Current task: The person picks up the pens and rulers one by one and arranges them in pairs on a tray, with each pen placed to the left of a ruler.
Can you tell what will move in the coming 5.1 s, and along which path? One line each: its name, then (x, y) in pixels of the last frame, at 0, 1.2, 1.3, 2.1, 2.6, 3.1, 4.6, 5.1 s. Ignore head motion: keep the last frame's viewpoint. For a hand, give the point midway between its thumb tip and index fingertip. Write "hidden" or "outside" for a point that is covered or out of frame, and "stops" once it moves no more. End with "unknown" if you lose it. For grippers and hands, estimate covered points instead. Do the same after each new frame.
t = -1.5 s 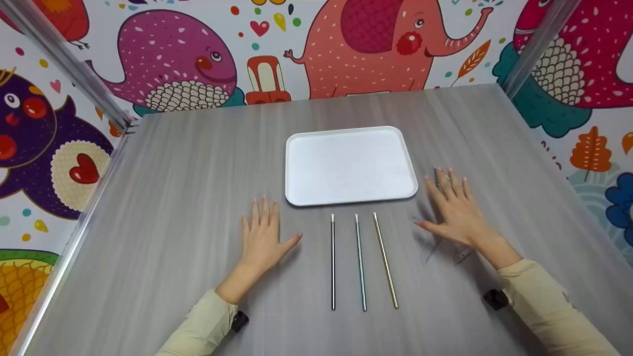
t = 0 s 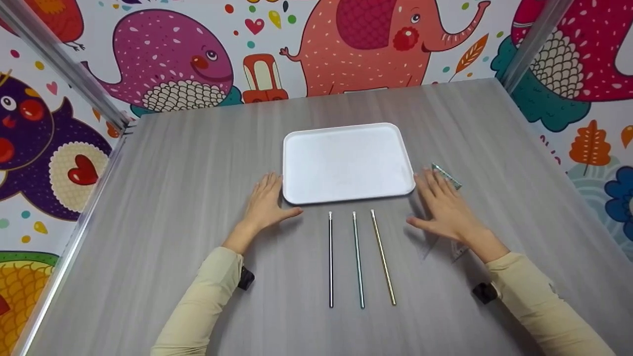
right hand: (411, 202) (397, 217) (396, 217) (384, 223) (371, 232) (354, 247) (333, 277) (334, 281)

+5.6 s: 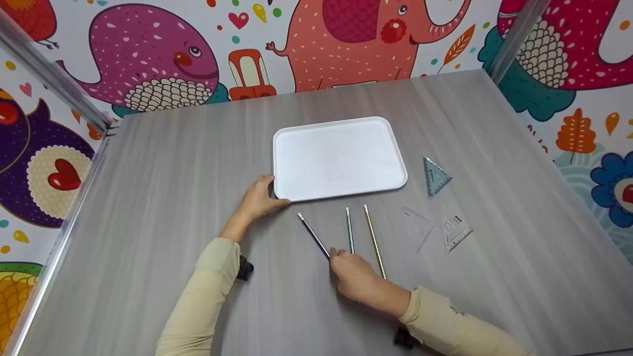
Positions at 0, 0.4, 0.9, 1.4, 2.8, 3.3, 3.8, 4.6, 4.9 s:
dark pencil: (325, 253) (329, 252) (336, 247) (332, 235) (313, 200) (310, 193) (309, 182) (304, 172) (299, 174)
right hand: (337, 268) (340, 273) (349, 267) (343, 257) (321, 221) (319, 215) (315, 201) (306, 193) (300, 193)

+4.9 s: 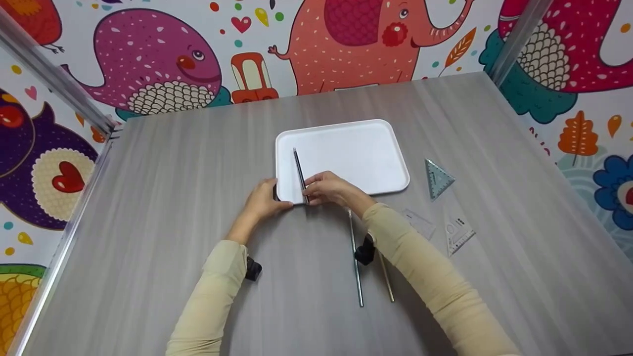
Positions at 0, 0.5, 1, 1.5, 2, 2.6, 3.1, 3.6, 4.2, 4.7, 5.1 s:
right hand: (302, 195) (298, 190) (297, 191) (297, 190) (298, 191) (293, 192) (299, 181) (304, 178) (319, 196) (345, 199) (358, 208)

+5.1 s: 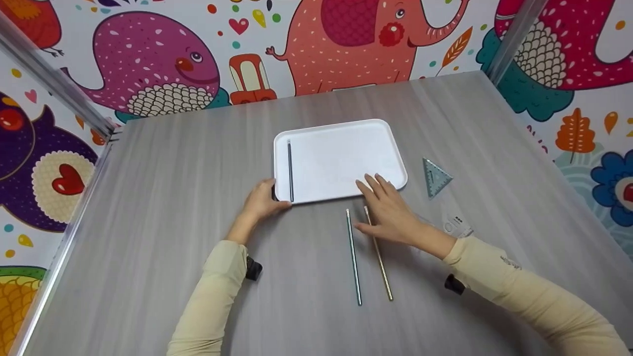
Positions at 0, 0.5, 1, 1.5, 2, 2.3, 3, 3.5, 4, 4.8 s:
clear purple-tinted triangle ruler: (412, 222) (412, 222) (412, 222) (412, 222) (413, 223) (412, 224) (416, 238) (410, 241) (402, 235) (384, 225)
right hand: (356, 207) (374, 218) (389, 221) (414, 221) (416, 232) (416, 234) (420, 236) (417, 235) (409, 227) (392, 216)

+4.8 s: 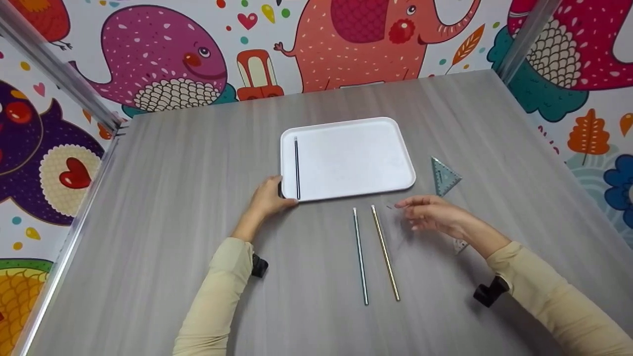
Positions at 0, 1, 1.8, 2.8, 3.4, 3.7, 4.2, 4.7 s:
clear purple-tinted triangle ruler: (398, 225) (368, 212) (356, 201) (344, 194) (338, 187) (338, 185) (331, 179) (323, 173)
right hand: (400, 215) (375, 206) (363, 196) (352, 187) (345, 182) (345, 180) (340, 175) (332, 169)

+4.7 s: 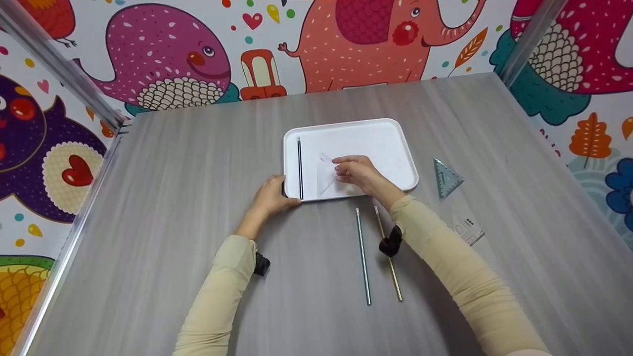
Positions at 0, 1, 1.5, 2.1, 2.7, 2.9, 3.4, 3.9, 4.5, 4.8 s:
right hand: (335, 169) (332, 166) (332, 165) (330, 163) (325, 163) (324, 165) (326, 165) (342, 154) (348, 167) (350, 181)

